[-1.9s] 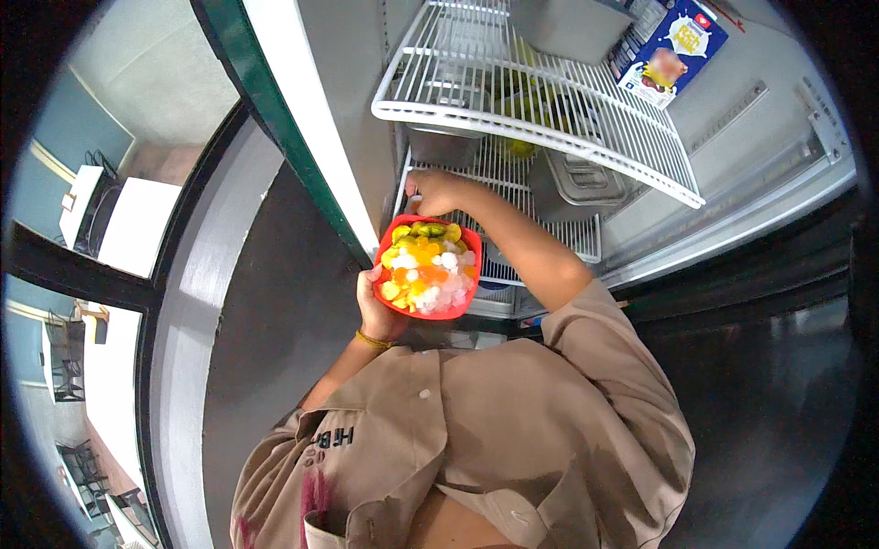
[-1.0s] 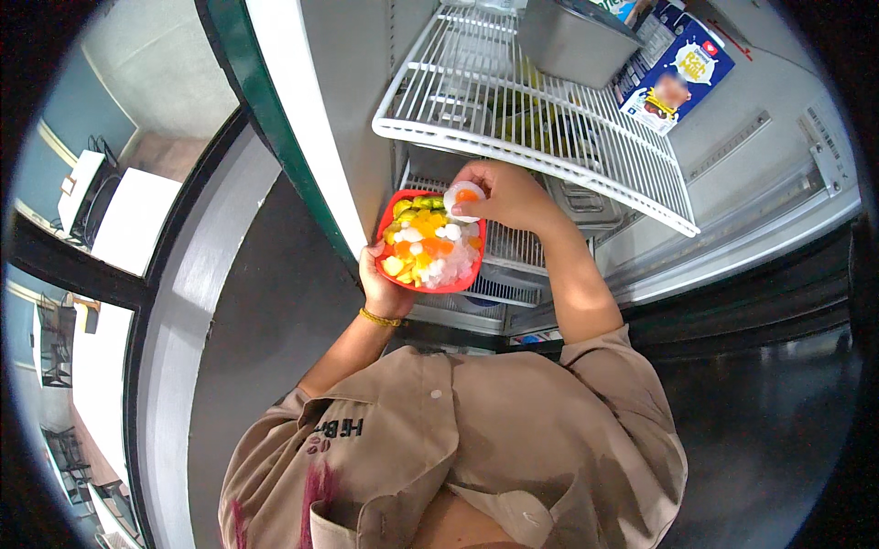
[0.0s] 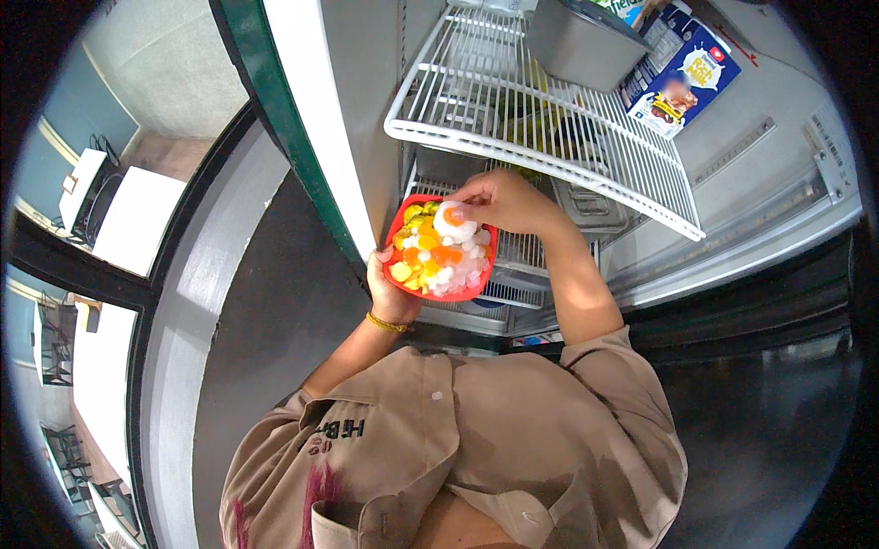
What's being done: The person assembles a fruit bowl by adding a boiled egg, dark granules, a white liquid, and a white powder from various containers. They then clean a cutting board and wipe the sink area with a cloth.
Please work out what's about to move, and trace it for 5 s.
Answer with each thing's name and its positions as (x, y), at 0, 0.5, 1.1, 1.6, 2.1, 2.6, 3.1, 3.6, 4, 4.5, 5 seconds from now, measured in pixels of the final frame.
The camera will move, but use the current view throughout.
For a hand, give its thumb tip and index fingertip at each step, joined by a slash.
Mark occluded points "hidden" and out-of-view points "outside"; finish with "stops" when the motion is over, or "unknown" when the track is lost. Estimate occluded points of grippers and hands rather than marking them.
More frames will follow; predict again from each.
red square fruit bowl: (441, 247) (449, 255) (456, 251) (460, 239) (479, 231) (505, 258) (502, 276) (493, 284) (525, 260) (440, 450) outside
boiled egg: (455, 221) (468, 229) (480, 225) (491, 214) (510, 208) (533, 238) (545, 264) (537, 269) (550, 246) (466, 443) outside
dark green fridge door: (749, 419) (749, 419) (749, 419) (749, 419) (749, 419) (749, 419) (749, 419) (749, 419) (749, 419) (749, 419) outside
left hand: (386, 247)/(419, 227) (395, 254)/(426, 234) (403, 250)/(434, 229) (407, 242)/(435, 219) (431, 234)/(457, 211) (457, 258)/(482, 238) (457, 278)/(481, 255) (447, 287)/(472, 264) (480, 261)/(504, 243) (407, 448)/(432, 434) outside
right hand: (457, 218)/(448, 205) (467, 218)/(464, 211) (490, 213)/(485, 202) (508, 203)/(503, 196) (538, 195)/(530, 197) (553, 223)/(544, 218) (535, 273)/(537, 265) (538, 268)/(540, 268) (613, 238)/(606, 232) outside outside

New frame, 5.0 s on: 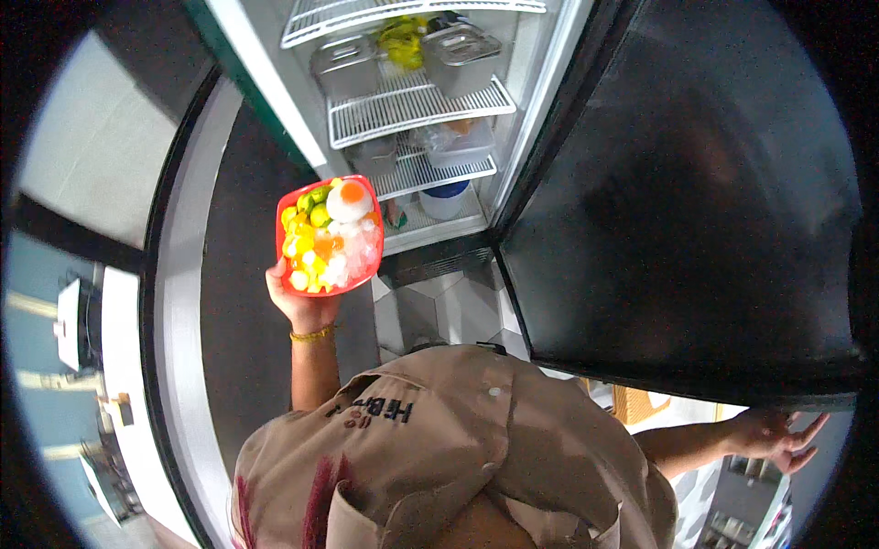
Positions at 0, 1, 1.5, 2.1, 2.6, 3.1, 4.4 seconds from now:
red square fruit bowl: (330, 236) outside outside outside outside outside outside
boiled egg: (349, 200) outside outside outside outside outside outside
dark green fridge door: (687, 226) (721, 419) (550, 224) hidden hidden hidden hidden
left hand: (279, 259)/(303, 224) outside outside outside outside outside outside

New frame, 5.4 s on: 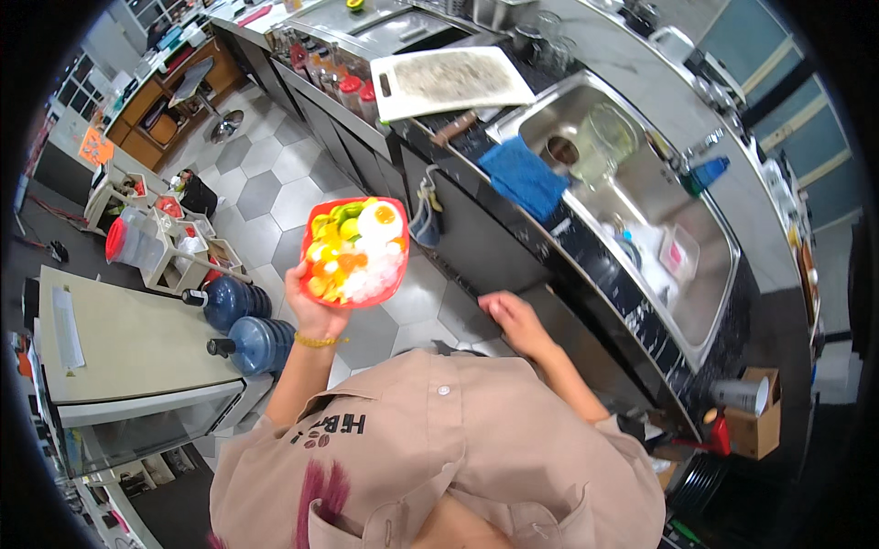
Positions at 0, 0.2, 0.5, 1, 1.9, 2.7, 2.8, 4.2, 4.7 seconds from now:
red square fruit bowl: (356, 253) (370, 143) (424, 78) (457, 67) stops
boiled egg: (380, 221) (395, 111) (446, 64) (467, 51) hidden hidden hidden hidden hidden
left hand: (301, 261)/(329, 235) (323, 155)/(354, 139) (393, 66)/(419, 71) (405, 73)/(415, 61) (241, 501)/(246, 493) outside outside (113, 453)/(111, 443) (111, 441)/(112, 431)
right hand: (492, 307)/(484, 305) (465, 121)/(448, 123) (487, 53)/(478, 72) (481, 56)/(504, 55) (216, 516)/(207, 509) (115, 509)/(107, 497) (111, 504)/(104, 494) (72, 370)/(65, 359) (67, 347)/(59, 333)

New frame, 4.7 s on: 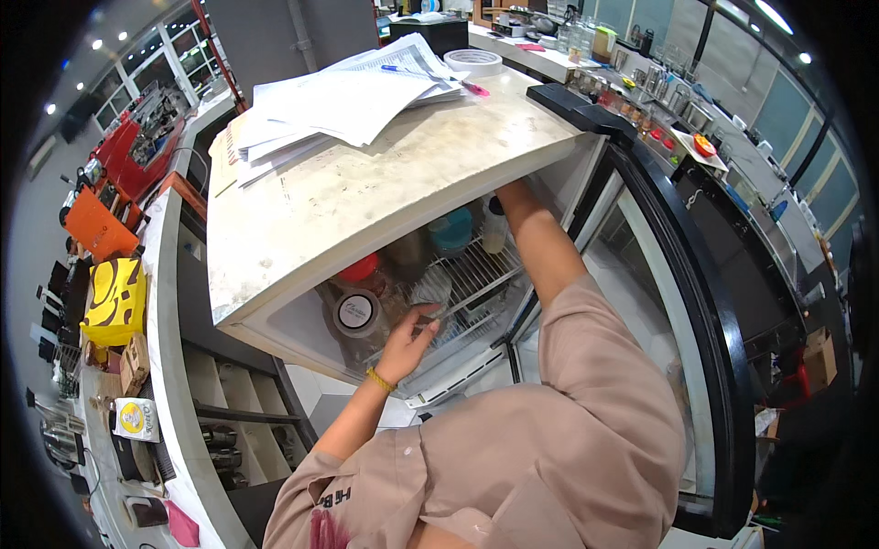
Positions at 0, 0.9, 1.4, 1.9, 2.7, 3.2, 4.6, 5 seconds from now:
glass cooler door: (659, 309) (659, 309) (623, 336) (520, 328) (667, 185) hidden hidden hidden
clear jar of dark granules: hidden (465, 428) (398, 488) (467, 514) (706, 219) (672, 145) (631, 101) (628, 98)
red jar lid: hidden (493, 436) (411, 472) (465, 504) (726, 210) (690, 128) (646, 102) (642, 99)
left hand: (436, 327)/(438, 313) (436, 397)/(492, 385) (374, 456)/(429, 456) (439, 503)/(475, 480) (685, 202)/(704, 216) (659, 126)/(675, 134) (626, 91)/(636, 97) (623, 89)/(634, 97)
right hand: (457, 146)/(467, 121) (467, 460)/(504, 399) (677, 524)/(708, 476) (511, 516)/(507, 515) (726, 233)/(716, 198) (698, 140)/(685, 122) (698, 104)/(697, 100) (698, 106)/(697, 102)

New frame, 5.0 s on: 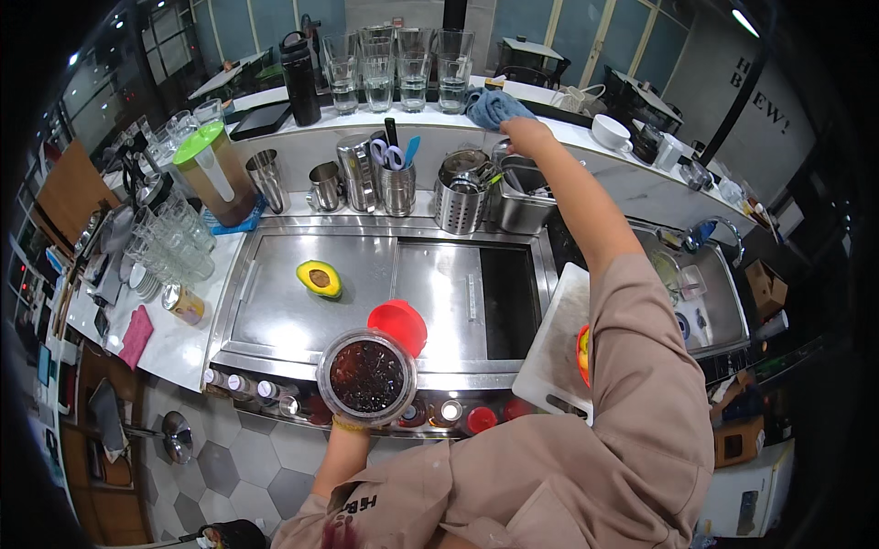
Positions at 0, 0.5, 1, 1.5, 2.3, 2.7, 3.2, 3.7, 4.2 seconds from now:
clear jar of dark granules: (367, 377) (385, 355) (411, 335) (493, 346) (537, 402) (598, 377) (597, 373) (572, 360) (538, 355)
red jar lid: (397, 328) (417, 313) (445, 297) (521, 309) (550, 363) (605, 345) (606, 347) (584, 337) (550, 328)
long twisted bar spoon: hidden hidden (594, 181) (600, 198) (656, 214) (677, 367) (655, 358) (657, 328) (655, 340)
left hand: (336, 357)/(373, 340) (349, 339)/(385, 323) (374, 319)/(414, 307) (448, 349)/(497, 323) (489, 425)/(521, 380) (564, 371)/(584, 349) (567, 363)/(586, 344) (539, 355)/(561, 336) (502, 357)/(527, 331)
right hand: (513, 151)/(506, 138) (531, 198)/(545, 192) (632, 195)/(620, 194) (633, 218)/(624, 211) (692, 260)/(684, 253) (726, 343)/(718, 341) (700, 345)/(691, 345) (706, 326)/(698, 328) (696, 335)/(689, 334)

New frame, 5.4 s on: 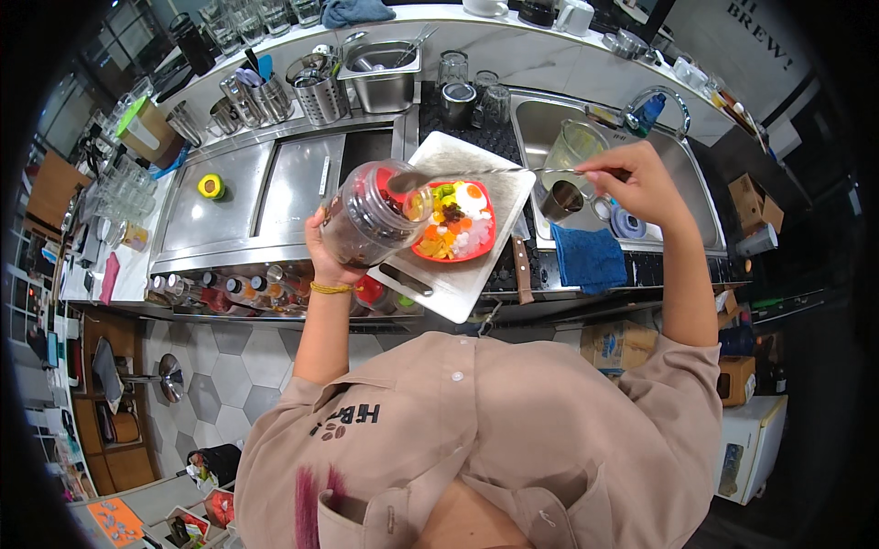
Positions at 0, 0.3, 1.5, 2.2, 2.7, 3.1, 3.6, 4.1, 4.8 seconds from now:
clear jar of dark granules: (375, 215) (388, 216) (348, 220) (347, 207) (402, 222) (560, 257) (553, 274) (494, 261) (455, 265)
red jar lid: (385, 188) (378, 182) (359, 194) (362, 180) (436, 175) (590, 216) (612, 252) (548, 237) (487, 248)
long twisted bar spoon: (494, 172) (477, 200) (508, 183) (543, 196) hidden hidden hidden hidden hidden
left hand: (315, 209)/(353, 189) (331, 206)/(365, 190) (295, 218)/(339, 197) (294, 205)/(339, 185) (347, 227)/(388, 197) (507, 248)/(550, 224) (507, 271)/(537, 234) (441, 262)/(468, 221) (395, 268)/(448, 224)
right hand: (589, 181)/(577, 173) (538, 181)/(527, 179) (582, 179)/(571, 174) (615, 225)/(606, 217) (605, 205)/(603, 203) (617, 220)/(565, 176) (603, 295)/(587, 268) (538, 258)/(520, 214) (488, 288)/(455, 230)

